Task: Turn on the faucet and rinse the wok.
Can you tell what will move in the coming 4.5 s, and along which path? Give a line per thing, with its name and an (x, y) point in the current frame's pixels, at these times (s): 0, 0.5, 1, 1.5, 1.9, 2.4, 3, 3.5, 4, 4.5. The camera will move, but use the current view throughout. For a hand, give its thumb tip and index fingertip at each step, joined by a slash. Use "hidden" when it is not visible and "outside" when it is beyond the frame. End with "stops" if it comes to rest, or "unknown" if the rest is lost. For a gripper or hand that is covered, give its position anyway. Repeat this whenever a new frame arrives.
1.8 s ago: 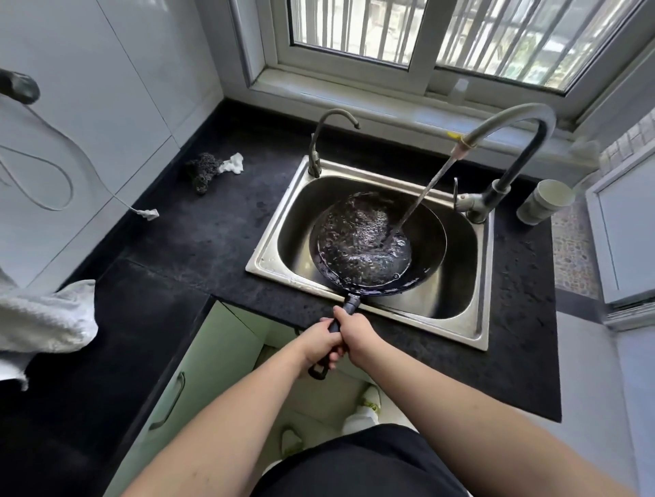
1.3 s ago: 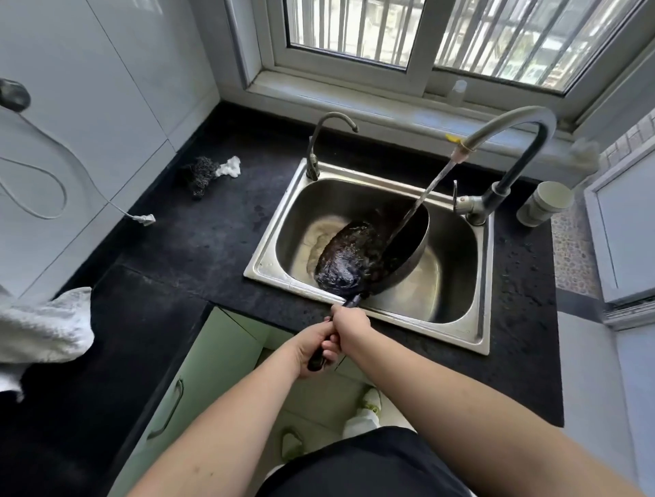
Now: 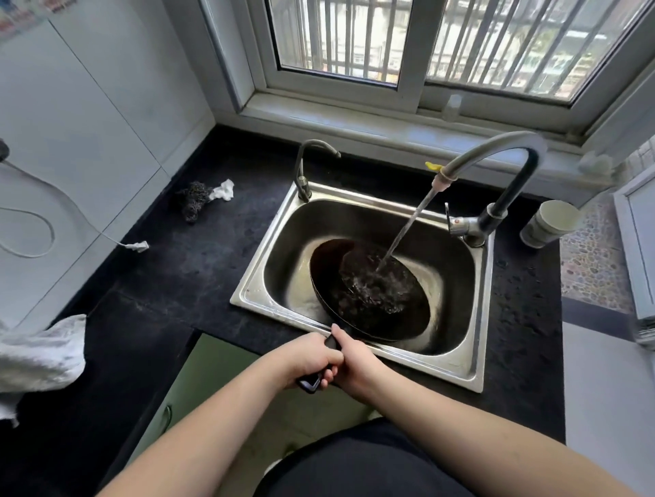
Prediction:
black wok: (369, 290) (370, 271) (370, 247) (381, 264) (406, 263) (400, 259) (362, 269) (353, 303) (354, 302) (370, 275)
left hand: (337, 363)/(337, 364) (319, 329)/(320, 346) (301, 292)/(301, 290) (321, 277)/(326, 277) (369, 248)/(367, 238) (366, 223)/(356, 231) (373, 268)/(377, 300) (388, 339)/(383, 350) (392, 358)/(382, 363) (399, 321)/(400, 337)
right hand: (330, 327)/(322, 346) (314, 293)/(300, 315) (305, 269)/(278, 268) (319, 265)/(296, 266) (342, 241)/(332, 243) (352, 252)/(343, 253) (365, 270)/(348, 293) (368, 348)/(357, 354) (358, 385)/(361, 385) (370, 350)/(375, 350)

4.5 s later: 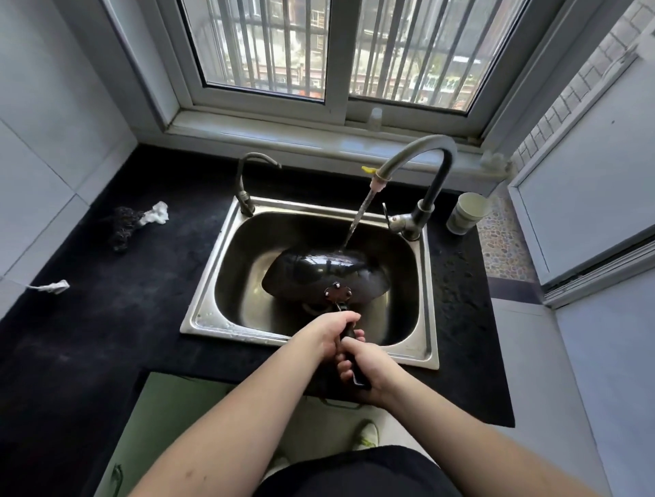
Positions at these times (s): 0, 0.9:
black wok: (326, 278) (332, 261)
left hand: (359, 317)/(362, 332) (370, 297)/(364, 304)
right hand: (337, 349)/(342, 348) (351, 327)/(361, 328)

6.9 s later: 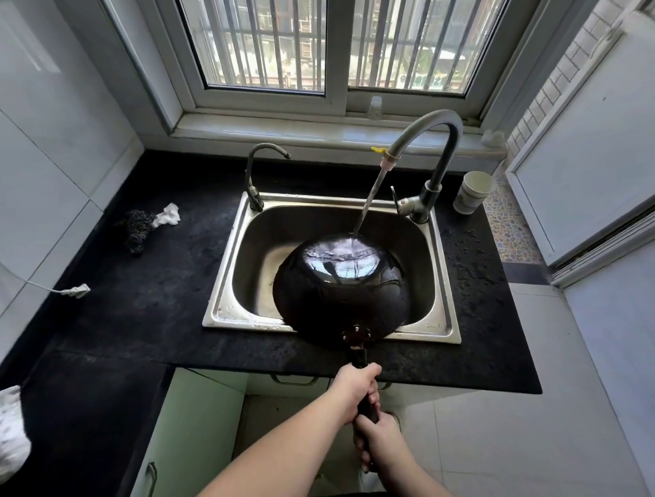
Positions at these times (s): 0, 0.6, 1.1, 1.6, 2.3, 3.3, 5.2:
black wok: (341, 289) (353, 279) (363, 270) (353, 268) (337, 259) (351, 233) (370, 223)
right hand: (356, 426)/(359, 434) (355, 411)/(359, 419) (354, 399)/(357, 411) (346, 394)/(348, 406) (348, 360)/(348, 361) (358, 288)/(364, 276) (374, 265)/(382, 278)

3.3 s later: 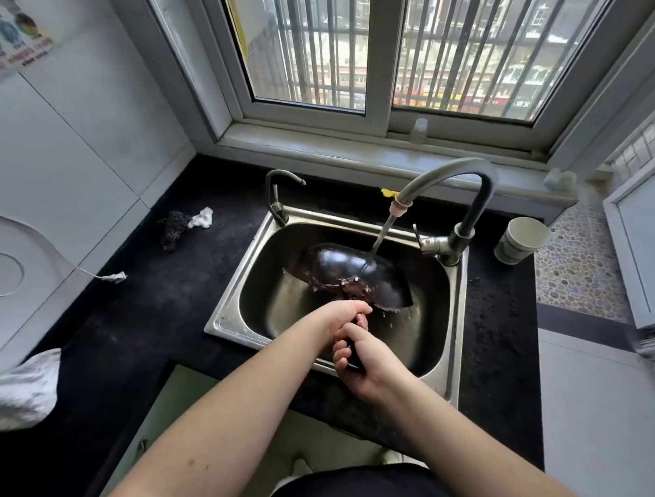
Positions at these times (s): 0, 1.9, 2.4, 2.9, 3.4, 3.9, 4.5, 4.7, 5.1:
black wok: (347, 276) (351, 279) (347, 293) (332, 280) (345, 288) (358, 296) (345, 300) (341, 304) (326, 317)
right hand: (336, 339)/(343, 329) (346, 326)/(349, 343) (378, 371)/(377, 372) (356, 372)/(355, 366) (354, 360)/(373, 363) (342, 349)/(353, 353) (318, 338)/(309, 350) (336, 349)/(320, 372) (336, 379)/(325, 383)

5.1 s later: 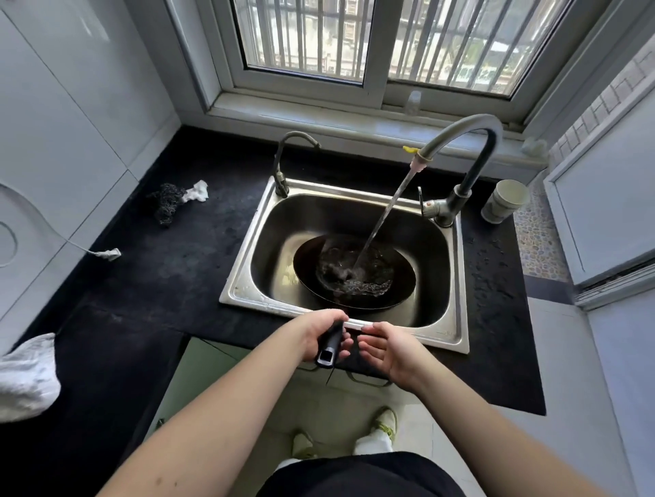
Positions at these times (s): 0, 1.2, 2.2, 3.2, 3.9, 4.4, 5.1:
black wok: (354, 272) (345, 267) (346, 264) (356, 257) (358, 256) (362, 257) (355, 263)
left hand: (349, 321)/(348, 331) (335, 348)/(332, 355) (329, 360)/(325, 364) (334, 359)/(329, 362) (332, 361)/(327, 363) (343, 358)/(326, 363) (333, 369)/(326, 370)
right hand: (370, 326)/(359, 331) (323, 328)/(324, 334) (405, 274)/(396, 274) (440, 207)/(433, 179) (370, 328)/(375, 341) (355, 366)/(351, 375) (307, 334)/(310, 349)

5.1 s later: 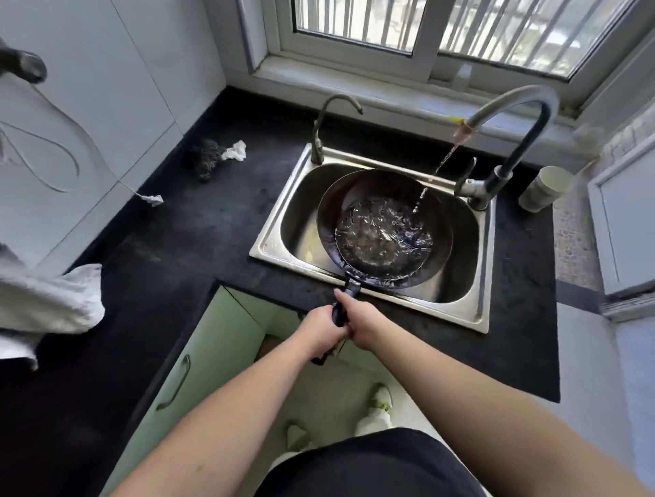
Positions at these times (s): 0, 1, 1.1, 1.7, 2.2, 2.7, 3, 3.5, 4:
black wok: (385, 230) (380, 230) (381, 230) (381, 227) (378, 226) (377, 228) (380, 223) (374, 217) (404, 225)
left hand: (352, 327)/(345, 327) (349, 323)/(344, 324) (347, 323)/(343, 325) (349, 329)/(343, 331) (356, 314)/(348, 327) (357, 308)/(352, 320) (367, 331)/(364, 340) (368, 328)/(366, 335) (390, 302)/(385, 307)
right hand: (330, 293)/(331, 307) (333, 289)/(327, 294) (333, 288)/(330, 293) (336, 287)/(339, 293) (338, 283)/(338, 289) (342, 278)/(349, 291) (348, 286)/(359, 302) (345, 278)/(361, 293) (365, 267)/(381, 277)

